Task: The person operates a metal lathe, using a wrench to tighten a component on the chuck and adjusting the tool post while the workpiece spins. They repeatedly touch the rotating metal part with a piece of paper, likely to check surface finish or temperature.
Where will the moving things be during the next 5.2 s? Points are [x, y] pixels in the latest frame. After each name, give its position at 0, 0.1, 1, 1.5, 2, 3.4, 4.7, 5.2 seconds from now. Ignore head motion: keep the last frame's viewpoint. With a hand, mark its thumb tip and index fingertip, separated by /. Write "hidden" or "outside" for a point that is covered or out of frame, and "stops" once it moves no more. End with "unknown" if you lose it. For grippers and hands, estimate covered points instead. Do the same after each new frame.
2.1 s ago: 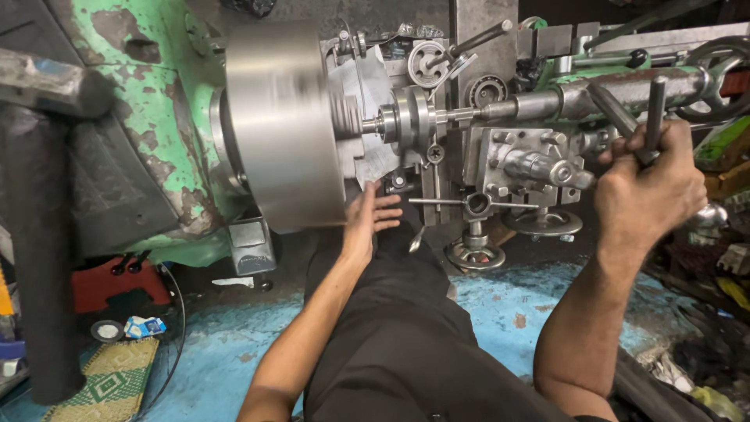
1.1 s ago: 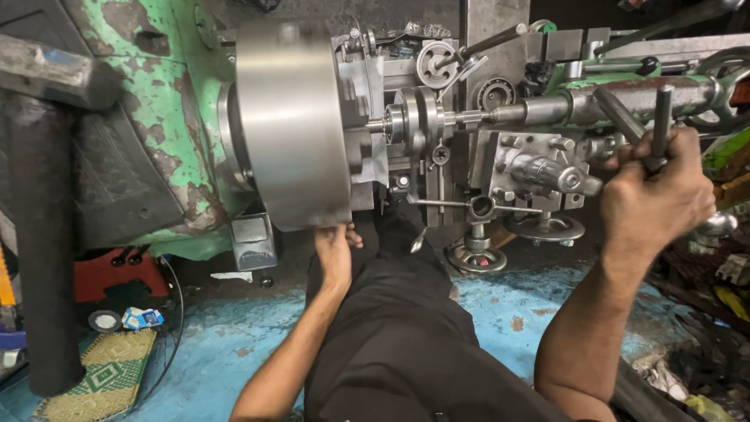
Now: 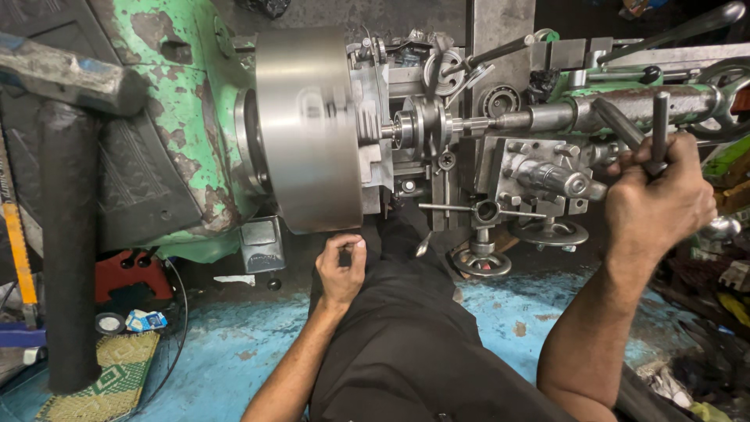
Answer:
steel T-handle chuck key: [642, 144] [641, 144] [640, 142] [637, 138] [601, 202] [348, 284] [713, 312] [665, 120]
left hand: [360, 241]/[354, 238] [359, 241]/[354, 238] [293, 221]/[282, 194] [315, 217]/[318, 209] [292, 160]/[283, 143] outside/[289, 341] [287, 247]/[251, 240] [284, 252]/[234, 230]
right hand: [647, 159]/[638, 159] [646, 160]/[638, 158] [654, 164]/[637, 154] [649, 165]/[635, 157] [583, 215]/[592, 235] [434, 313]/[380, 285] [638, 289]/[661, 283] [664, 130]/[674, 141]

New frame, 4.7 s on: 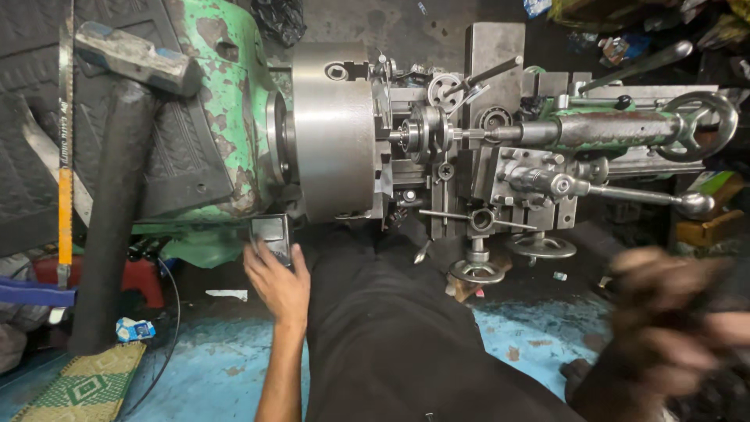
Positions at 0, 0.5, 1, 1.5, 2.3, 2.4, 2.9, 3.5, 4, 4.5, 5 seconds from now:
steel T-handle chuck key: [686, 305] [637, 140] [622, 143] [616, 143] [612, 141] [611, 141] [610, 141] [609, 137] stops
white sheet of paper: [385, 168] [385, 168] [385, 168] [385, 168] [393, 161] [392, 161] [399, 174] [383, 204] [393, 176] [384, 175] [388, 169]
left hand: [292, 247]/[258, 239] [288, 254]/[241, 231] [290, 254]/[246, 232] [319, 248]/[309, 232] [412, 215]/[404, 197] [410, 216]/[406, 200] [413, 231]/[411, 218] [364, 242]/[357, 227] [378, 206]/[371, 187] [382, 213]/[381, 205] [386, 195]/[384, 185]
right hand: [619, 286]/[639, 280] [636, 148]/[646, 158] [610, 155]/[628, 162] [605, 153]/[622, 158] [601, 152]/[617, 163] [601, 152]/[616, 162] [601, 152]/[615, 163] [599, 149]/[618, 154] stops

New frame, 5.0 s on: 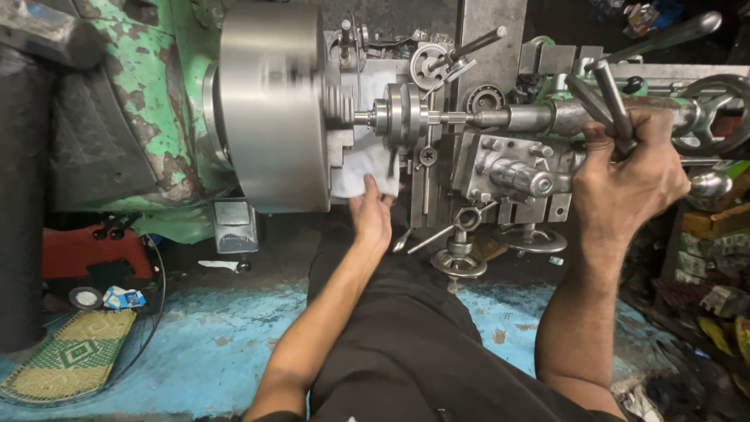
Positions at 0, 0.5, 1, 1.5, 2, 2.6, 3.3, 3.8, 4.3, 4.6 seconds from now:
steel T-handle chuck key: [608, 121] [610, 120] [613, 120] [613, 122] [610, 122] [611, 123] [615, 124] [623, 126] stops
left hand: [368, 177]/[367, 165] [363, 178]/[388, 179] [362, 183]/[385, 180] [362, 176]/[386, 175] [298, 237]/[286, 233] [257, 237]/[219, 217] [312, 224]/[293, 211] [372, 220]/[372, 191] [372, 235]/[382, 223] [373, 231]/[377, 231]
right hand: [597, 136]/[615, 149] [602, 134]/[618, 144] [603, 137]/[620, 144] [600, 138]/[621, 147] [595, 139]/[619, 148] [596, 144]/[616, 152] [601, 141]/[618, 156] [606, 150]/[628, 160] stops

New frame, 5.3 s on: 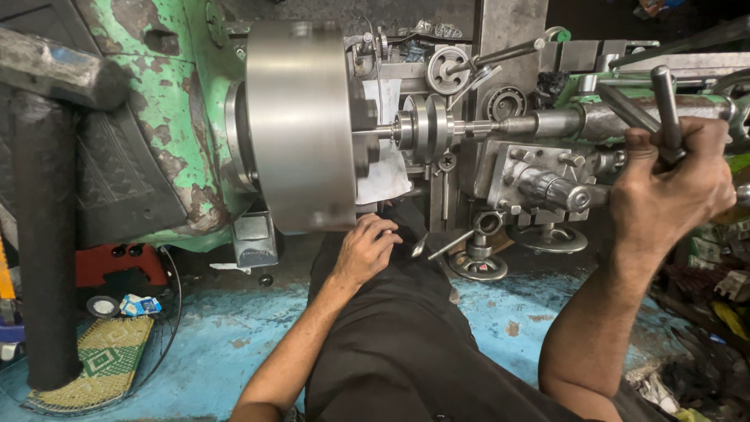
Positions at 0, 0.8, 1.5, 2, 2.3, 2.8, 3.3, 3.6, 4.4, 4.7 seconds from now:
steel T-handle chuck key: [653, 127] [652, 126] [653, 125] [652, 123] [654, 122] [657, 128] [666, 150] [662, 147] [664, 139] [665, 137]
left hand: [392, 237]/[395, 239] [392, 256]/[401, 261] [294, 236]/[307, 255] [284, 224]/[255, 203] [281, 233]/[255, 212] [248, 236]/[230, 236] [276, 246]/[228, 223] [281, 248]/[235, 234] [269, 79]/[279, 34] [261, 71]/[267, 21]
right hand: [636, 151]/[657, 163] [635, 152]/[657, 163] [637, 151]/[657, 161] [633, 149]/[653, 159] [634, 136]/[661, 153] [645, 143]/[664, 150] [656, 177]/[667, 174] [661, 164]/[663, 170] [671, 165]/[654, 167] [670, 168]/[656, 166]

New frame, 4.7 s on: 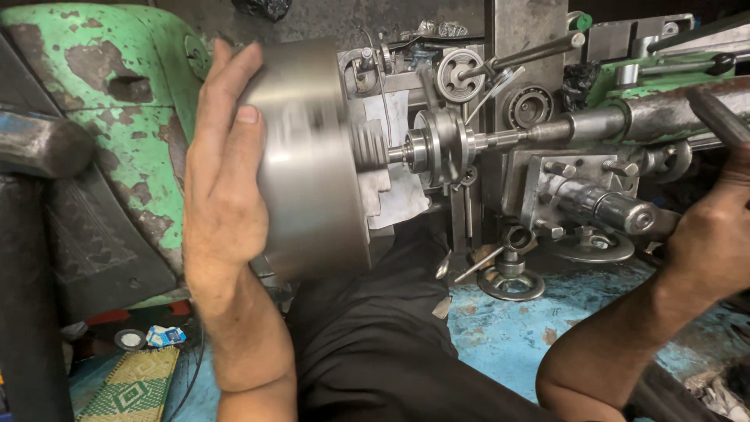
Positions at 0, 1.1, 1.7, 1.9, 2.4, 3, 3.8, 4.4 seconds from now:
steel T-handle chuck key: [729, 127] [729, 123] [729, 123] [729, 120] [729, 123] [728, 120] [382, 328] [347, 343]
left hand: [246, 109]/[250, 50] [247, 108]/[265, 59] [274, 268]/[246, 229] [314, 261]/[312, 240] [319, 289]/[253, 267] [325, 253]/[326, 249] [277, 297]/[268, 278] outside
right hand: [742, 164]/[719, 161] [744, 172]/[732, 150] [749, 166]/[739, 153] [749, 160]/[739, 147] [739, 173]/[727, 164] [732, 167]/[730, 173] [398, 354]/[362, 344] [392, 350]/[358, 313]

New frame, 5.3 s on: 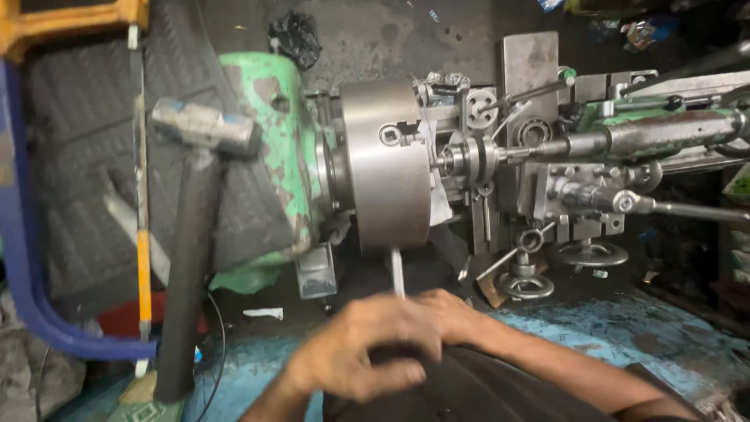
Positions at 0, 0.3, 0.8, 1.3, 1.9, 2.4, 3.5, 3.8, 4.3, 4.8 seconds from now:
steel T-handle chuck key: [400, 293] [416, 315] [427, 269] [409, 286] [412, 322] [403, 304] [708, 105] [702, 114] [688, 184] [686, 183]
left hand: [424, 366]/[424, 339] [372, 245]/[362, 219] [369, 243]/[368, 230] [349, 375]/[354, 315] [375, 386]/[389, 389] [364, 379]/[391, 367] [330, 279]/[289, 263] stops
right hand: [415, 339]/[402, 326] [425, 335]/[420, 329] [437, 305]/[426, 291] [420, 326]/[394, 296] [434, 344]/[422, 338] [418, 342]/[396, 322] [710, 141]/[703, 137] [705, 149]/[704, 144] [674, 206]/[687, 200] [677, 203]/[680, 200]

